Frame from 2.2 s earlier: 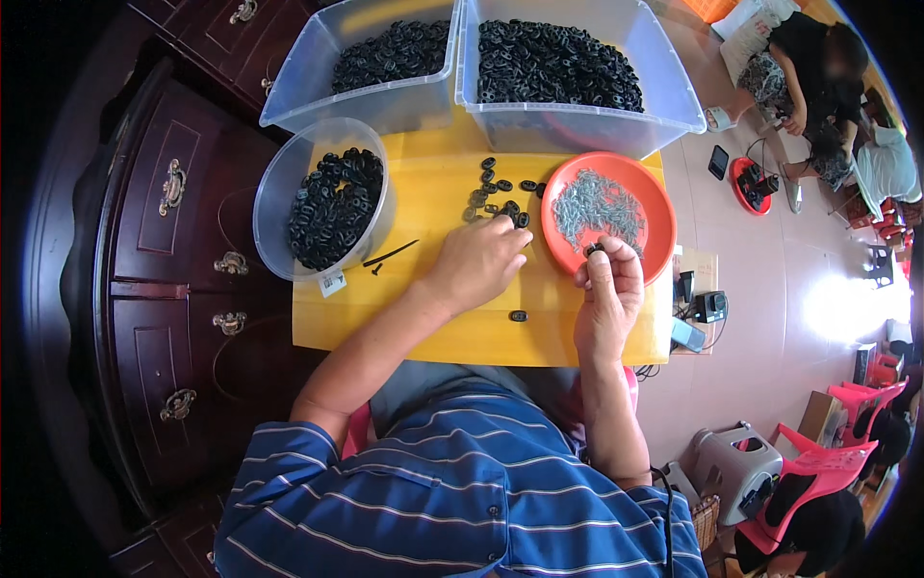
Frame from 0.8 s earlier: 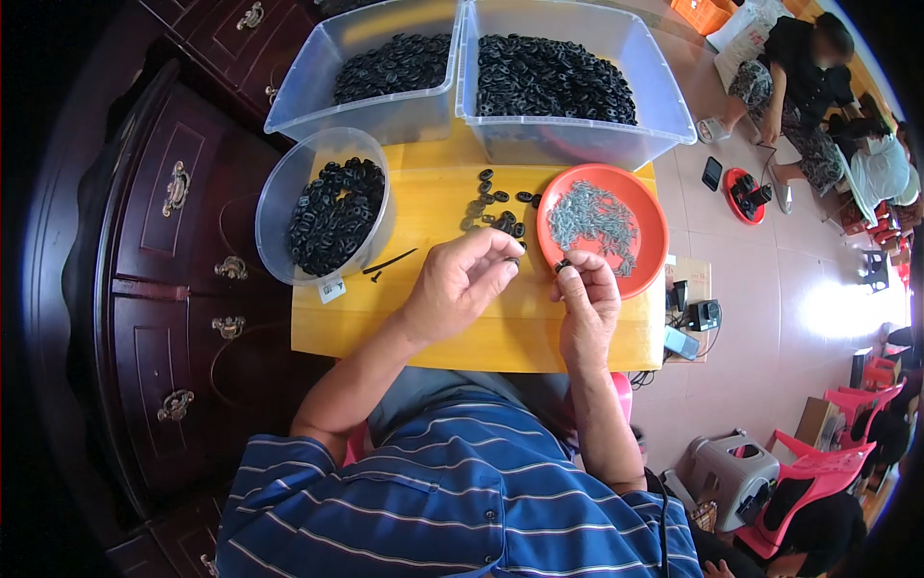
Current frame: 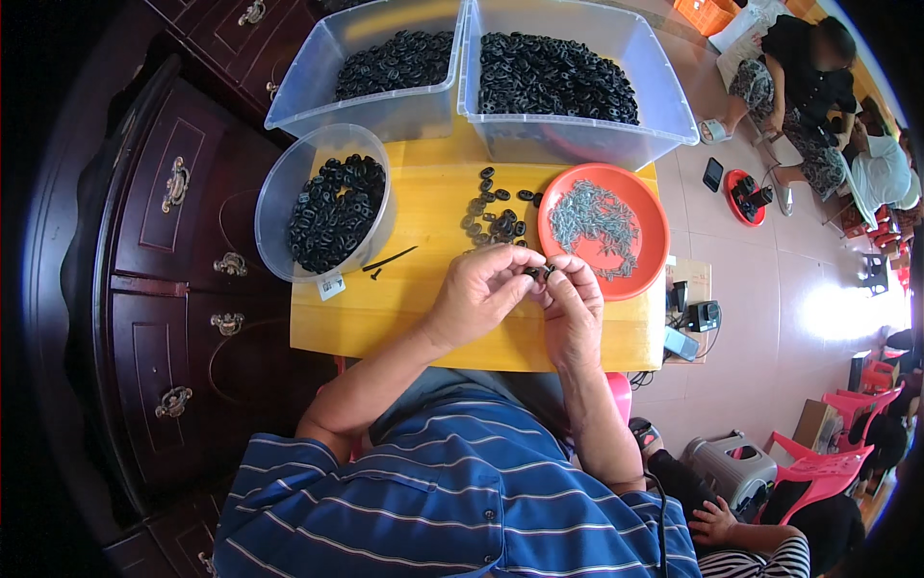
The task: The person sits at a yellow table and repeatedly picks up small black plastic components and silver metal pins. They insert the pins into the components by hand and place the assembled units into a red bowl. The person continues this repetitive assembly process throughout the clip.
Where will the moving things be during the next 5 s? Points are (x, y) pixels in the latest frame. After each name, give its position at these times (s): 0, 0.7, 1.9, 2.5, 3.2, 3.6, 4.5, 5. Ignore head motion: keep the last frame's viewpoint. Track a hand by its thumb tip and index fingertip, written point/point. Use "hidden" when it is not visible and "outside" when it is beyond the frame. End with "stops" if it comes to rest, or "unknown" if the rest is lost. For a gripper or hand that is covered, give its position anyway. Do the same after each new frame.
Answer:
black oval plastic cap: (530, 272) (523, 268) (530, 277) (529, 282) (491, 286) (422, 296) hidden hidden
left hand: (528, 280)/(540, 261) (518, 280)/(531, 255) (528, 290)/(537, 254) (530, 293)/(534, 268) (490, 298)/(492, 274) (423, 304)/(421, 284) (485, 292)/(483, 287) (550, 250)/(546, 242)
right hand: (556, 273)/(556, 258) (543, 280)/(544, 264) (541, 276)/(531, 276) (543, 277)/(532, 277) (526, 285)/(516, 289) (539, 278)/(527, 283) (502, 299)/(502, 288) (506, 298)/(506, 291)

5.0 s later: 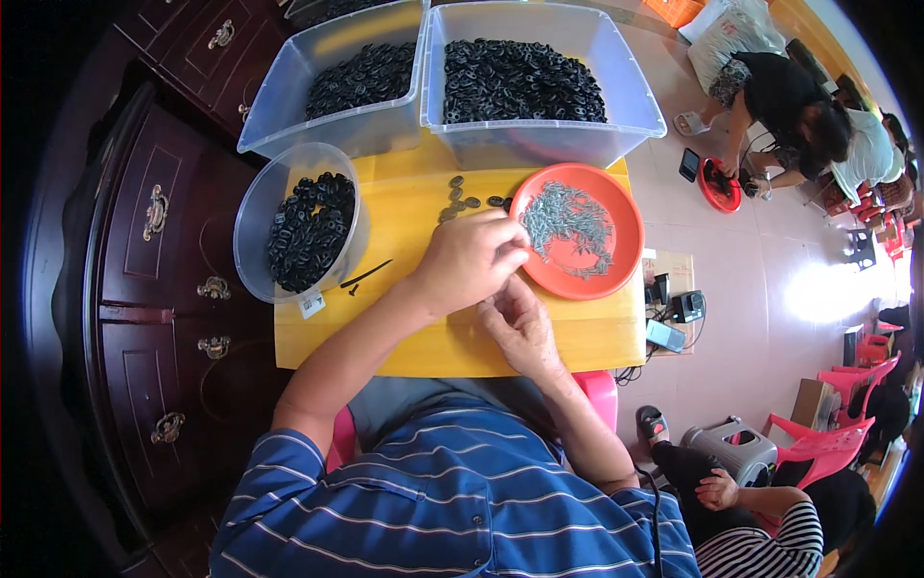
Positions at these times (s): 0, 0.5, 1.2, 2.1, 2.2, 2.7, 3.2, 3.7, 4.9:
left hand: (523, 254)/(517, 247) (573, 257)/(566, 250) (570, 248)/(567, 240) (516, 262)/(520, 248) (515, 263)/(520, 246) (511, 267)/(521, 253) (501, 274)/(509, 262) (499, 275)/(503, 269) (493, 277)/(497, 272)
right hand: (482, 305)/(483, 298) (479, 314)/(472, 306) (471, 313)/(471, 301) (531, 277)/(528, 269) (531, 277)/(528, 266) (521, 278)/(512, 275) (527, 274)/(515, 278) (517, 277)/(511, 274) (511, 286)/(512, 273)

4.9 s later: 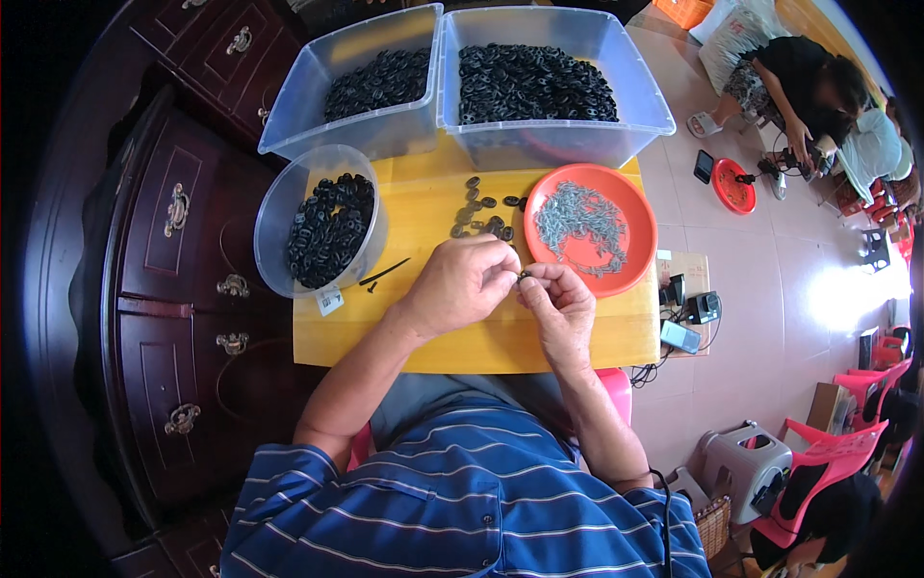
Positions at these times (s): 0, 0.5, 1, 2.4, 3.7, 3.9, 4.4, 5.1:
small black plastic buckle frame: (523, 275) (546, 267) hidden (554, 263) (523, 278) (522, 278) (523, 277) (533, 271)
left hand: (509, 274)/(512, 269) (494, 264)/(493, 253) (522, 298)/(515, 290) (493, 254)/(492, 244) (505, 287)/(511, 263) (504, 289)/(512, 264) (504, 290)/(513, 265) (507, 283)/(513, 262)
right hand: (527, 283)/(527, 271) (551, 272)/(551, 264) unknown

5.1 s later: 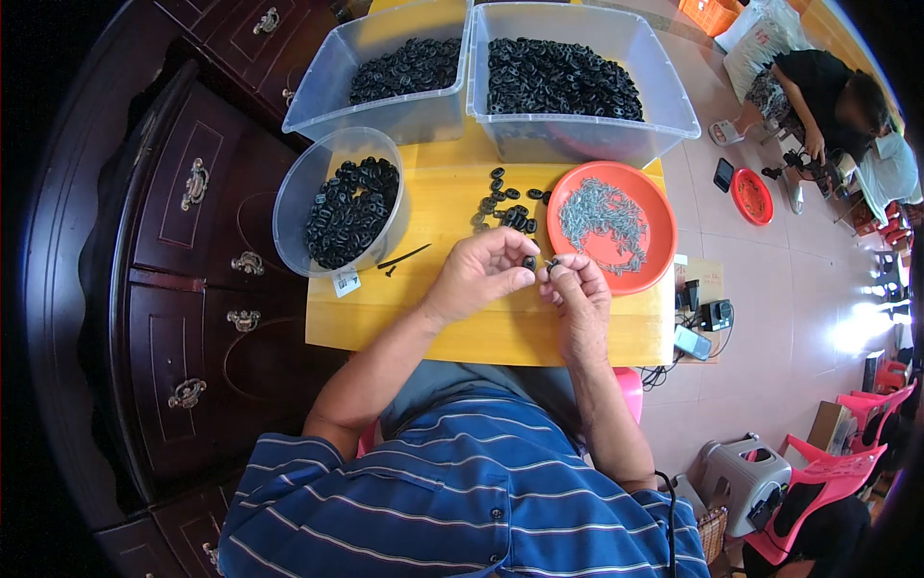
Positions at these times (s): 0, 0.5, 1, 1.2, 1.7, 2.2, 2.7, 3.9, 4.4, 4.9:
small black plastic buckle frame: (553, 264) (583, 258) (553, 266) (543, 271) (536, 277) hidden hidden hidden hidden hidden
black oval plastic cap: (530, 263) (527, 271) (525, 279) (516, 266) (522, 272) (527, 275) (535, 273) (417, 303) (417, 295) (417, 287)
left hand: (528, 274)/(534, 253) (567, 326)/(564, 319) (524, 290)/(532, 275) (517, 279)/(518, 257) (520, 284)/(529, 264) (522, 292)/(539, 265) (533, 285)/(537, 255) (422, 312)/(417, 294) (445, 300)/(441, 280) (499, 298)/(497, 270)
right hand: (557, 267)/(557, 259) (583, 264)/(588, 255) (561, 269)/(562, 257) (550, 275)/(549, 262) (544, 278)/(542, 266) (533, 280)/(526, 274) (550, 271)/(541, 271) (670, 465)/(653, 467) unknown

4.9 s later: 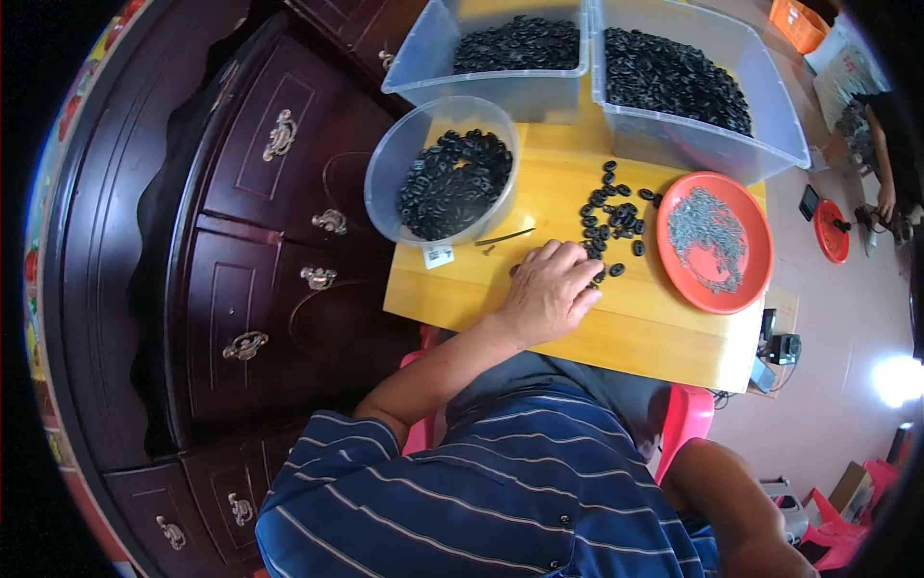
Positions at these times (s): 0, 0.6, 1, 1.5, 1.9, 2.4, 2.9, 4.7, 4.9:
left hand: (596, 296)/(599, 267) (608, 281)/(610, 269) (603, 274)/(603, 268) (599, 270)/(601, 263) (600, 269)/(598, 267) (601, 265)/(601, 254) (579, 261)/(596, 249) (604, 289)/(607, 284) (618, 292)/(622, 287)
right hand: outside (656, 416)/(667, 404) (602, 354)/(614, 352) (599, 341)/(606, 344) (595, 344)/(604, 345) (594, 342)/(603, 344) (600, 333)/(606, 335) (618, 304)/(618, 291) (631, 296)/(629, 288)

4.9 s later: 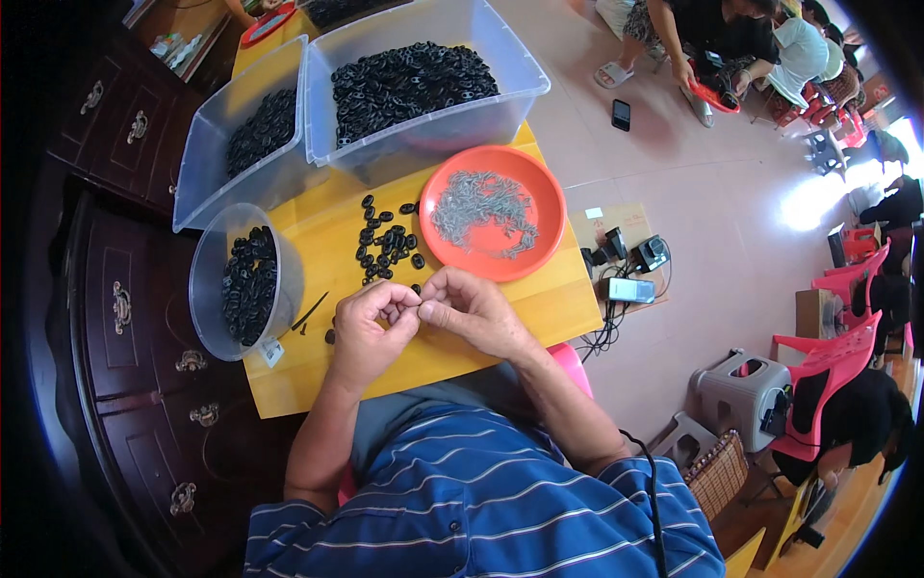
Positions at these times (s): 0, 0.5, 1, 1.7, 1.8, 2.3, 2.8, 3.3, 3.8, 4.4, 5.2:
small black plastic buckle frame: (418, 304) (433, 292) (444, 283) (441, 287) (440, 286) (439, 288) (448, 286) (479, 255) (472, 260) (463, 266) (473, 255)
left hand: (415, 310)/(414, 304) (417, 302)/(418, 287) (410, 291)/(421, 275) (424, 290)/(424, 255) (424, 291)/(424, 255) (422, 291)/(429, 268) (426, 296)/(428, 254) (419, 297)/(411, 289) (434, 299)/(426, 291) (489, 330)/(484, 316) (482, 335)/(485, 317)
right hand: (423, 308)/(423, 301) (442, 283)/(439, 285) (451, 281)/(445, 274) (448, 287)/(442, 278) (447, 288)/(441, 279) (445, 292)/(444, 288) (458, 282)/(454, 276) (485, 256)/(482, 249) (479, 259)/(476, 249) (471, 262)/(468, 254) (479, 256)/(476, 246)

